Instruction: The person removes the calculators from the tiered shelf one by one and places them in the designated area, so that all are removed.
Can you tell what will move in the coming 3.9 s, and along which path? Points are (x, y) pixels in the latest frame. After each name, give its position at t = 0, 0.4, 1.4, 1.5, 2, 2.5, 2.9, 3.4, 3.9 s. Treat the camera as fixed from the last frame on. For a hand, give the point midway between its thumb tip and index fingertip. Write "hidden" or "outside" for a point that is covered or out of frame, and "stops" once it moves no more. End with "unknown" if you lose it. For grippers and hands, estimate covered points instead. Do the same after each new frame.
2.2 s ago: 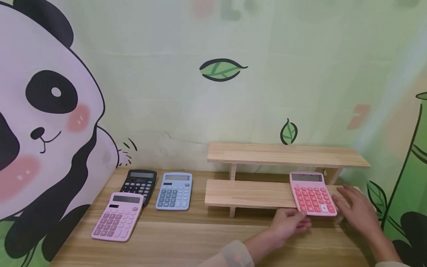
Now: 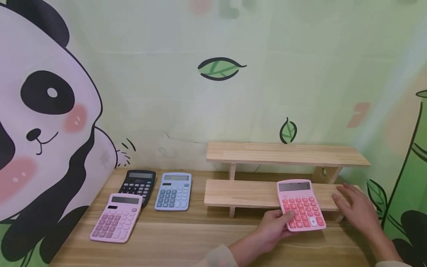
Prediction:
pink calculator with coral keys: (300, 205) (301, 204) (248, 196) (240, 193) (198, 184) (172, 198) (167, 212) (167, 216) (166, 219)
left hand: (286, 205) (287, 202) (235, 191) (228, 189) (192, 181) (166, 194) (162, 205) (161, 209) (156, 212)

